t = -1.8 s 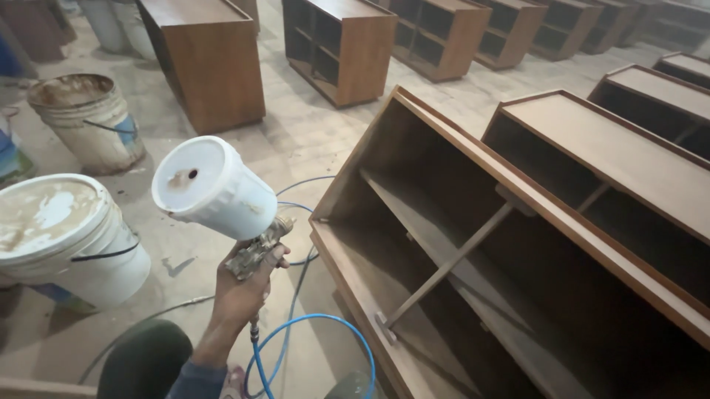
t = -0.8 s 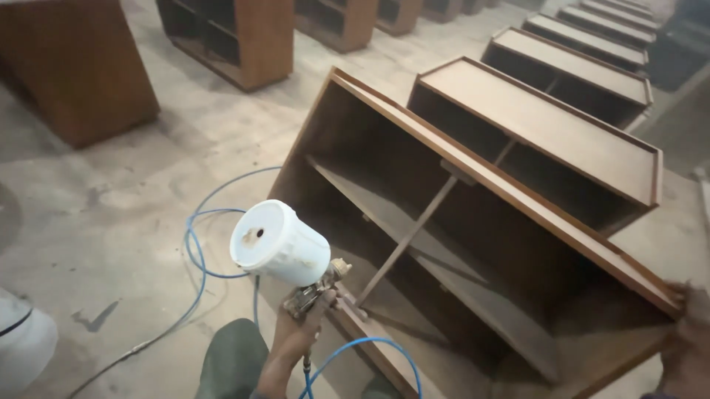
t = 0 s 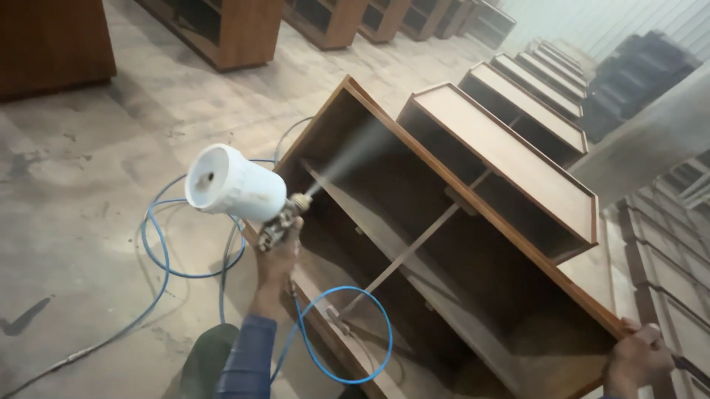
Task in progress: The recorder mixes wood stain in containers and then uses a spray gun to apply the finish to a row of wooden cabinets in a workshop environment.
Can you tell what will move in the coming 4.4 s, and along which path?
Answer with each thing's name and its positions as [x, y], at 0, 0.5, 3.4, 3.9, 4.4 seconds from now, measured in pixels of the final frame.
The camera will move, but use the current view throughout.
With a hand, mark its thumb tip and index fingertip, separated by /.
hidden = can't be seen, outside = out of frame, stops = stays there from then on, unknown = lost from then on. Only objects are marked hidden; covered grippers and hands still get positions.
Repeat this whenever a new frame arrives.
spray gun with white cup: [253, 199] [300, 231] [303, 184] [349, 193] [342, 187]
wooden cabinet with shelf: [427, 260] [422, 258] hidden hidden [411, 257]
left hand: [301, 224]/[296, 227] [330, 260]/[328, 255] [328, 196]/[325, 191] [361, 221]/[360, 217] [348, 206]/[345, 198]

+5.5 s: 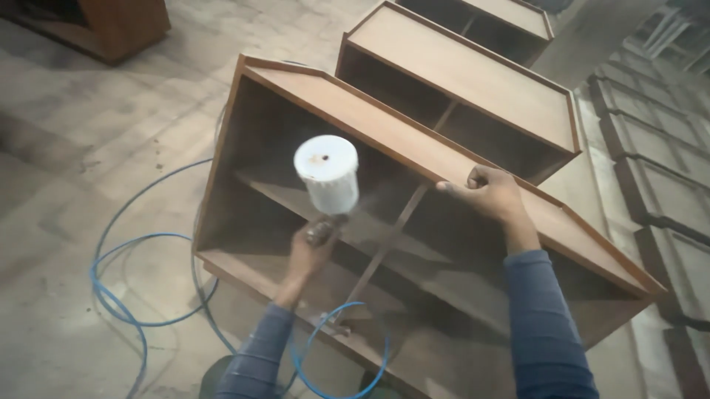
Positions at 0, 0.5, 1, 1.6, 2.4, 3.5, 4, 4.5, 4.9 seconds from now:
spray gun with white cup: [327, 191] [326, 188] [298, 154] [338, 166] [308, 158] [297, 156] [262, 138] [294, 190] [171, 182]
wooden cabinet with shelf: [399, 238] [409, 240] [415, 242] [416, 245] [419, 250] [418, 252] [417, 247] [409, 247] [410, 242]
left hand: [342, 233]/[337, 220] [323, 223]/[316, 205] [303, 199]/[291, 176] [334, 213]/[329, 198] [309, 207]/[309, 195] [289, 210]/[283, 185] [261, 205]/[250, 205] [286, 259]/[273, 246] [210, 254]/[201, 235]
right hand: [444, 187]/[480, 193] [442, 195]/[480, 199] [440, 198]/[479, 202] [441, 199]/[479, 206] [440, 204]/[478, 209] [438, 203]/[475, 207] [439, 200]/[476, 205] [435, 196]/[473, 200] [438, 191]/[475, 194]

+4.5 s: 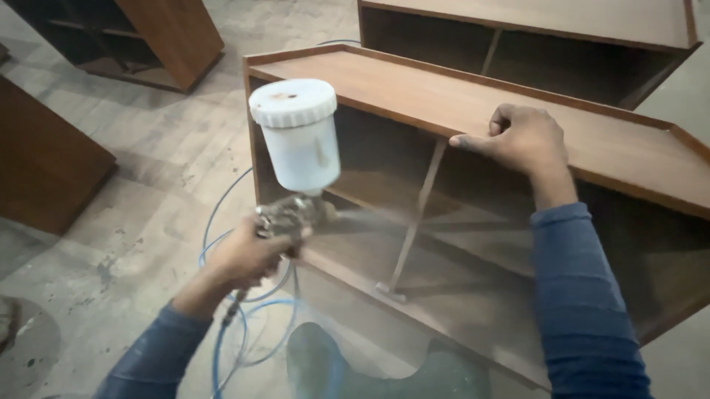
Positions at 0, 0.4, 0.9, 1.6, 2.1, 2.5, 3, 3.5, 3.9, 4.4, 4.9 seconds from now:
spray gun with white cup: [300, 162] [189, 170] [291, 233] [311, 251] [355, 148] [343, 196] [347, 157] [365, 118] [362, 187] [353, 151] [362, 132]
wooden cabinet with shelf: [435, 205] [436, 200] [437, 199] [443, 195] [445, 185] stops
left hand: [299, 228]/[291, 219] [234, 232]/[227, 216] [302, 276]/[294, 261] [324, 249]/[303, 239] [355, 181]/[337, 167] [342, 215]/[325, 204] [353, 191]/[335, 180] [373, 156]/[354, 144] [360, 223]/[336, 209] [357, 191]/[332, 175] [369, 180]/[344, 156]
right hand: [456, 145]/[502, 142] [459, 138]/[504, 135] [456, 129]/[500, 127] [467, 122]/[502, 111] [463, 126]/[500, 114] [462, 126]/[498, 114] [460, 125]/[497, 114] [459, 125]/[495, 114] [459, 130]/[495, 119] stops

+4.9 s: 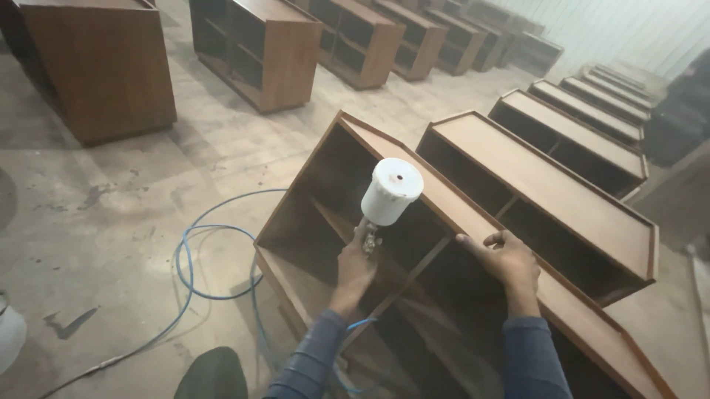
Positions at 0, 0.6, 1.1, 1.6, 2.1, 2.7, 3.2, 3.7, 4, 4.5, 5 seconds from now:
spray gun with white cup: [386, 205] [379, 213] [324, 276] [385, 254] [297, 308] [292, 359] [289, 365] [255, 295] [217, 271] [285, 282] [272, 280]
left hand: [373, 242]/[365, 215] [369, 250]/[355, 225] [309, 318]/[296, 288] [343, 285]/[341, 247] [289, 344]/[282, 326] [284, 380]/[283, 366] [293, 389]/[292, 370] [281, 330]/[277, 319] [255, 291]/[255, 295] [297, 317]/[295, 313] [290, 310]/[290, 303]
right hand: [460, 240]/[489, 247] [461, 240]/[491, 247] [467, 240]/[495, 247] [467, 244]/[497, 250] [477, 231]/[508, 234] [480, 225]/[516, 223] [491, 209]/[518, 219] [493, 208]/[522, 218] [496, 208]/[523, 219] [505, 207]/[529, 217] [498, 207]/[524, 218]

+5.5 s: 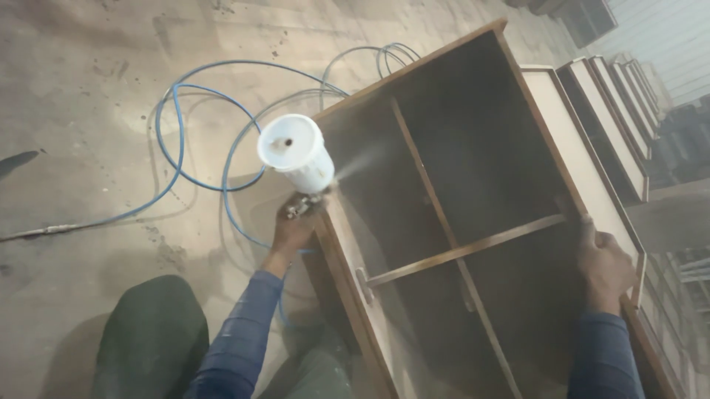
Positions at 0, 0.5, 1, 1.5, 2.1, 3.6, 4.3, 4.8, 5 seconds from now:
spray gun with white cup: [302, 166] [359, 221] [322, 177] [355, 193] [381, 229] [373, 228] [377, 227] [373, 199] [384, 223]
wooden cabinet with shelf: [463, 246] [463, 245] [460, 247] [460, 250] [473, 255] [496, 258] [491, 262] [497, 266] [497, 268]
left hand: [329, 209]/[325, 198] [356, 256]/[355, 246] [335, 216]/[329, 206] [357, 234]/[349, 218] [372, 263]/[359, 248] [364, 261]/[354, 257] [364, 260]/[357, 254] [353, 232]/[345, 225] [368, 254]/[360, 251]
right hand: [587, 219]/[597, 234] [581, 217]/[599, 233] [581, 220]/[598, 237] [576, 223]/[591, 241] [569, 230]/[580, 243] [563, 237]/[580, 248] [555, 240]/[575, 252] stops

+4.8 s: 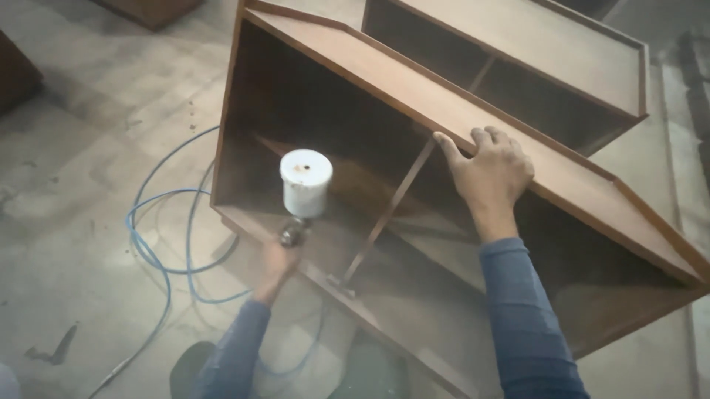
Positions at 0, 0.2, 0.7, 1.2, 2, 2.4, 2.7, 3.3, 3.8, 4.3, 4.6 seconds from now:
spray gun with white cup: [303, 197] [322, 213] [304, 197] [285, 182] [291, 195] [302, 204] [290, 203] [286, 203] [258, 184] [285, 213] [229, 179]
wooden cabinet with shelf: [408, 197] [409, 199] [415, 203] [417, 202] [419, 206] [418, 209] [420, 211] [419, 209] [421, 205] [413, 205] [411, 205]
left hand: [302, 238]/[296, 235] [323, 249]/[320, 249] [295, 235]/[289, 221] [287, 226]/[281, 213] [278, 236]/[269, 217] [292, 248]/[288, 236] [280, 244]/[270, 226] [275, 250]/[264, 232] [251, 239]/[240, 222] [269, 273]/[262, 272] [224, 244]/[210, 220]
right hand: [442, 139]/[476, 134] [441, 139]/[478, 133] [443, 144]/[480, 139] [444, 144]/[482, 140] [445, 147]/[485, 145] [447, 148]/[486, 145] [446, 148]/[486, 149] stops

